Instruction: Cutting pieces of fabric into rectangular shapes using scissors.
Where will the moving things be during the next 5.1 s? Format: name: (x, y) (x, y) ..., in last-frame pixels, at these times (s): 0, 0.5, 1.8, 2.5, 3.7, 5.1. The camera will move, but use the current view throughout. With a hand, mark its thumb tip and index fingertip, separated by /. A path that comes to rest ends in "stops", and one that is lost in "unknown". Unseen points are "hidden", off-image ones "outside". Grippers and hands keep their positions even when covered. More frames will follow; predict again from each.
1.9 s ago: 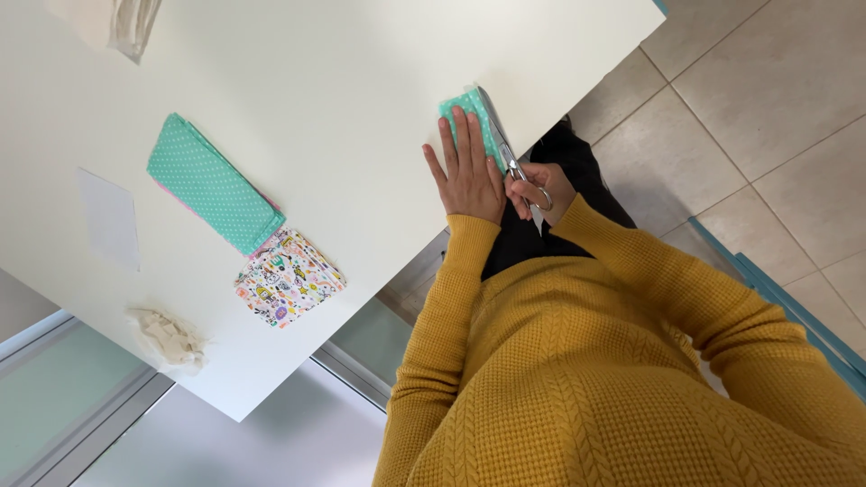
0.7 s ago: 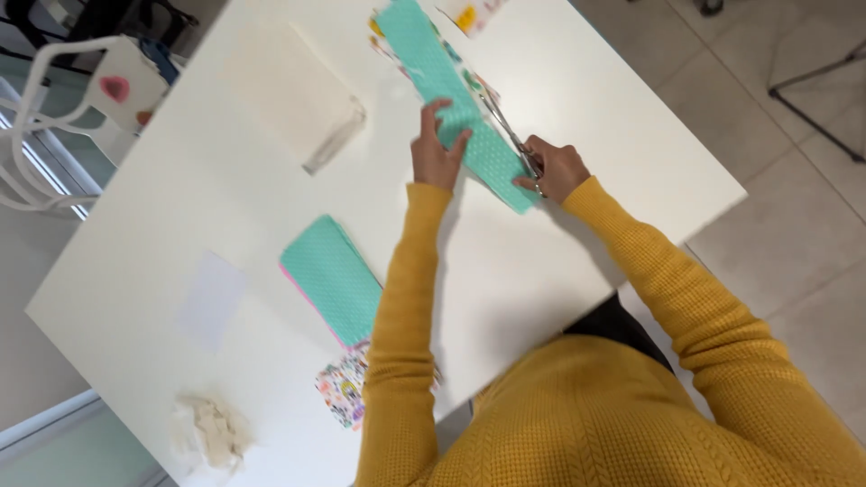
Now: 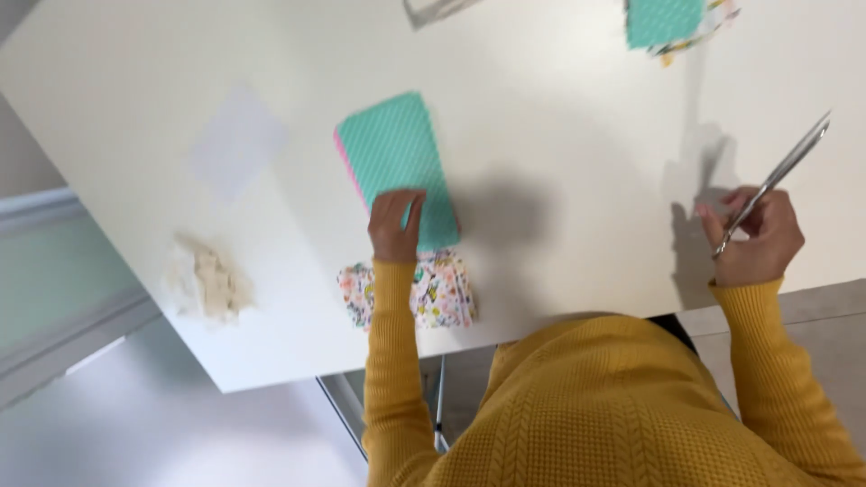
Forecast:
metal scissors: (763, 189) (703, 245) (660, 195) (645, 227) (641, 263) (671, 279)
teal polka-dot fabric piece: (398, 162) (400, 199) (589, 205) (590, 210) (597, 217) (661, 188)
left hand: (419, 199)/(419, 194) (451, 249)/(446, 237) (509, 217)/(523, 211) (508, 218)/(520, 214) (516, 213)/(519, 195) (638, 246)/(609, 135)
right hand: (701, 209)/(731, 211) (652, 266)/(681, 264) (668, 186)/(671, 180) (663, 210)/(667, 213) (655, 255)/(653, 242) (693, 318)/(655, 314)

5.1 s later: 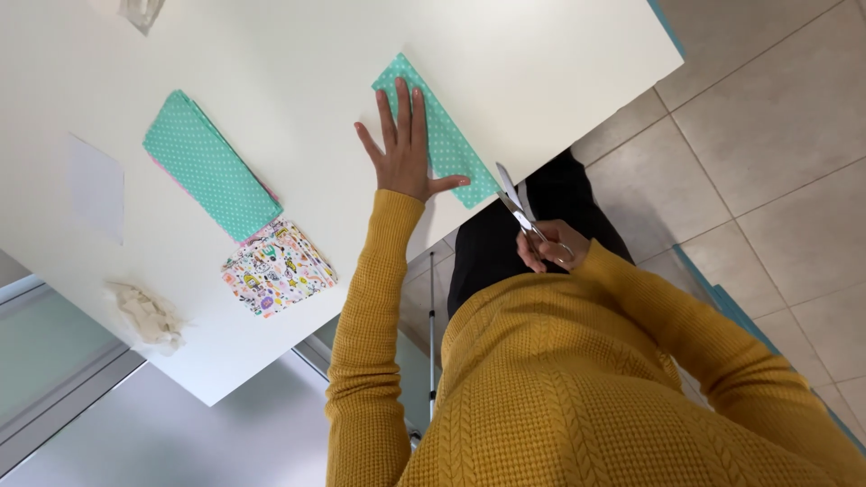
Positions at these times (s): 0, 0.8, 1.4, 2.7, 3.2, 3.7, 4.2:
metal scissors: (522, 216) (517, 215) (513, 208) (491, 178) (475, 165) (461, 148) (464, 135)
teal polka-dot fabric piece: (436, 133) (442, 138) (453, 152) stops
left hand: (476, 193)/(412, 96) (480, 195)/(416, 101) (490, 212)/(433, 118) stops
right hand: (541, 249)/(525, 255) (530, 246)/(530, 251) (530, 239)/(513, 247) (497, 205)/(507, 224) (476, 195)/(483, 210) (462, 173)/(475, 194) (460, 166)/(477, 178)

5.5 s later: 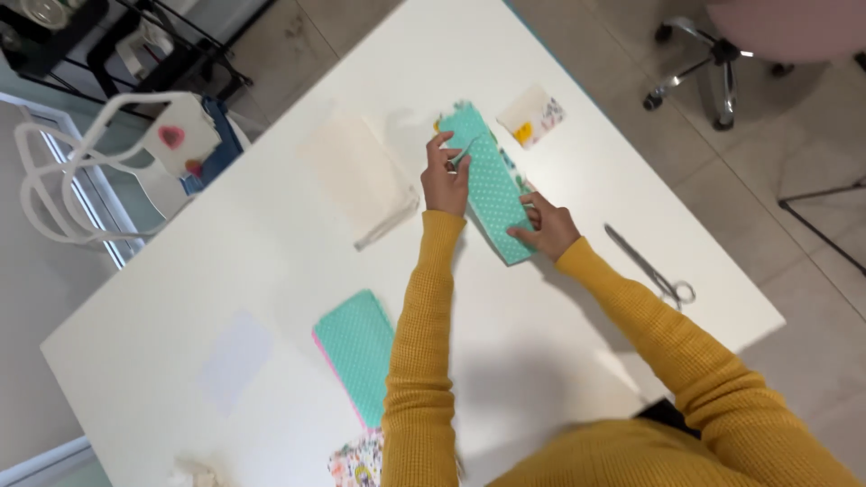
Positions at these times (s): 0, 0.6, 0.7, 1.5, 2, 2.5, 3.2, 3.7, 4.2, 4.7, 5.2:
teal polka-dot fabric piece: (490, 187) (468, 156) (471, 157) (459, 157) stops
cream fabric piece: (357, 176) (357, 176) (357, 176) (357, 176) (357, 176) (357, 176) (341, 167) (340, 163) (380, 176) (467, 264) (543, 304)
left hand: (468, 153)/(450, 130) (471, 178)/(443, 161) (481, 186)/(450, 168) (377, 211)/(369, 197) (387, 211)/(374, 201) (383, 210)/(374, 200) (369, 202)/(370, 197) (341, 192)/(345, 193) (364, 210)/(363, 204) (396, 280)/(396, 276) (507, 347)/(509, 336)
right hand: (510, 233)/(521, 201) (500, 189)/(506, 169) (501, 188)/(506, 169) (477, 246)/(473, 203) (478, 233)/(465, 192) (480, 230)/(466, 190) (482, 228)/(469, 188) (482, 229)/(469, 189) (456, 244)/(449, 173) (528, 270)/(523, 261) (592, 326)/(590, 322)

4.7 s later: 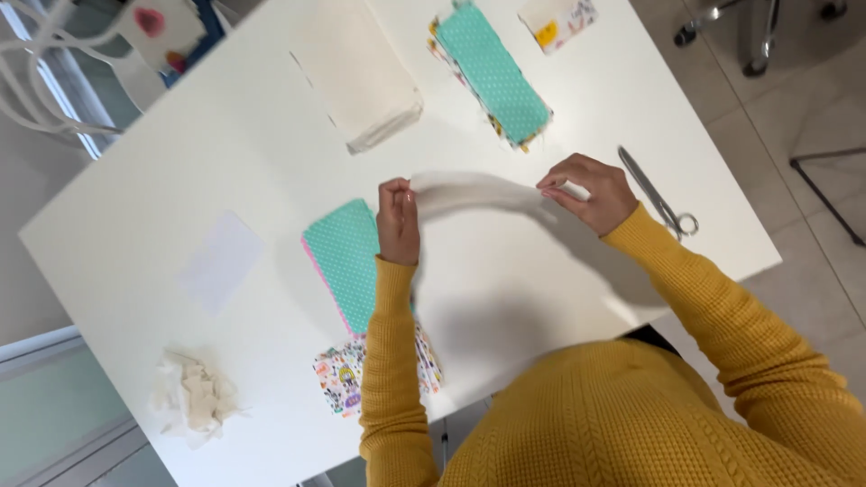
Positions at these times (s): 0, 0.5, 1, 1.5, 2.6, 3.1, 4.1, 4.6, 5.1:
metal scissors: (659, 202) (659, 202) (659, 202) (659, 202) (656, 198) (652, 195) (611, 350) (623, 320) (633, 307)
cream fabric piece: (480, 189) (546, 244) (536, 231) (535, 227) (548, 219) (543, 213) (562, 202) (576, 195) (584, 206)
left hand: (408, 191)/(408, 188) (505, 279)/(509, 268) (492, 244)/(490, 242) (486, 225)/(478, 228) (512, 225)/(535, 209) (562, 236)/(585, 203) (588, 229)/(581, 191) (607, 208)/(597, 172) (620, 219)/(609, 182)
right hand: (546, 197)/(543, 187) (591, 269)/(590, 264) (579, 220)/(585, 214) (576, 207)/(589, 202) (657, 212)/(687, 195) (661, 227)/(680, 209) (603, 379)/(596, 379) (621, 349)/(592, 352) (636, 339)/(599, 343)

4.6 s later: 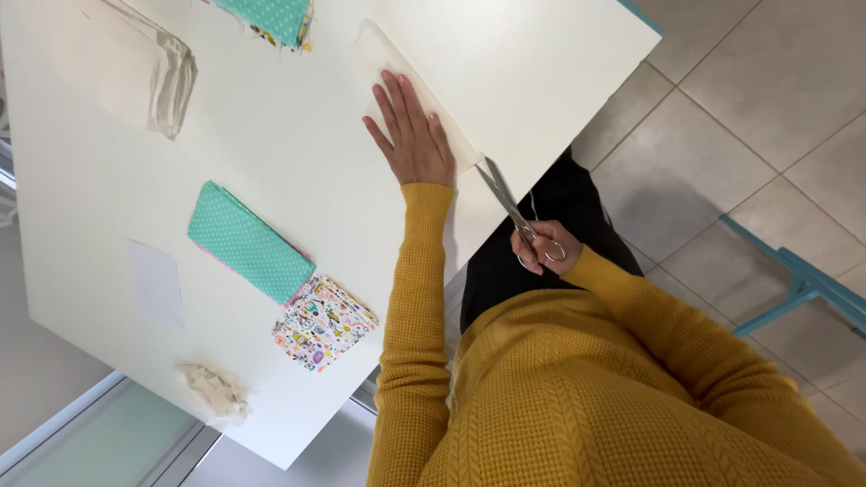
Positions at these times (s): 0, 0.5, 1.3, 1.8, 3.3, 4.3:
cream fabric piece: (419, 100) (435, 105) (435, 111) (445, 130) (448, 149) (453, 154)
left hand: (431, 112)/(399, 77) (447, 118)/(415, 82) (447, 123)/(416, 89) (461, 144)/(431, 109) (467, 162)/(436, 128) (466, 167)/(439, 131)
right hand: (536, 241)/(520, 252) (543, 226)/(520, 241) (531, 229)/(523, 239) (533, 227)/(518, 243) (520, 229)/(514, 238) (528, 233)/(512, 244)

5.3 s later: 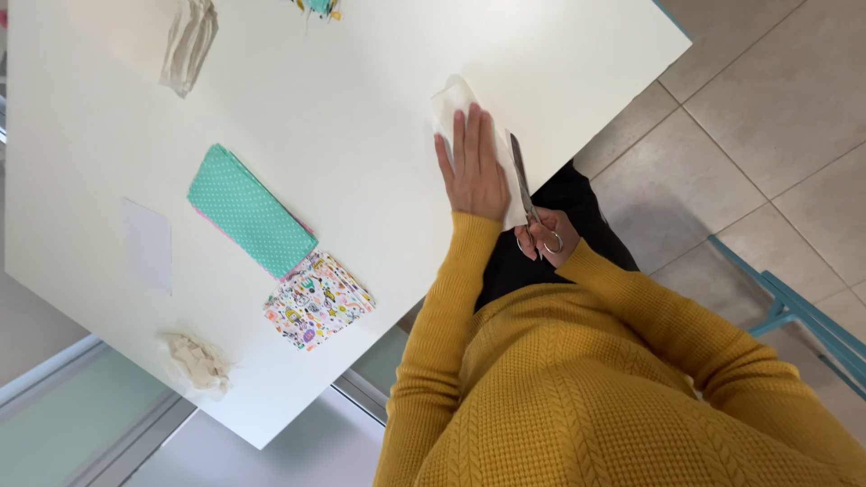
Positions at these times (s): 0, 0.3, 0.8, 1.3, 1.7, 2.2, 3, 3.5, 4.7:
metal scissors: (526, 200) (530, 205) (527, 200) (528, 202) (530, 202) (526, 188) (517, 172) (516, 158) (622, 181)
cream fabric piece: (480, 153) (486, 155) (484, 154) (490, 166) (491, 167) (495, 174) (495, 175) (497, 173) outside
left hand: (485, 156)/(475, 112) (493, 134)/(471, 95) (488, 140)/(464, 100) (495, 160)/(476, 115) (496, 162)/(475, 117) (502, 169)/(486, 124) (503, 167)/(480, 127) (504, 167)/(480, 124) (410, 76)/(369, 51)
right hand: (530, 225)/(522, 236) (533, 224)/(522, 234) (534, 222)/(522, 234) (537, 230)/(526, 239) (535, 229)/(537, 238) (536, 220)/(527, 230) (518, 203)/(518, 217) (517, 194)/(523, 206) (599, 211)/(600, 218)

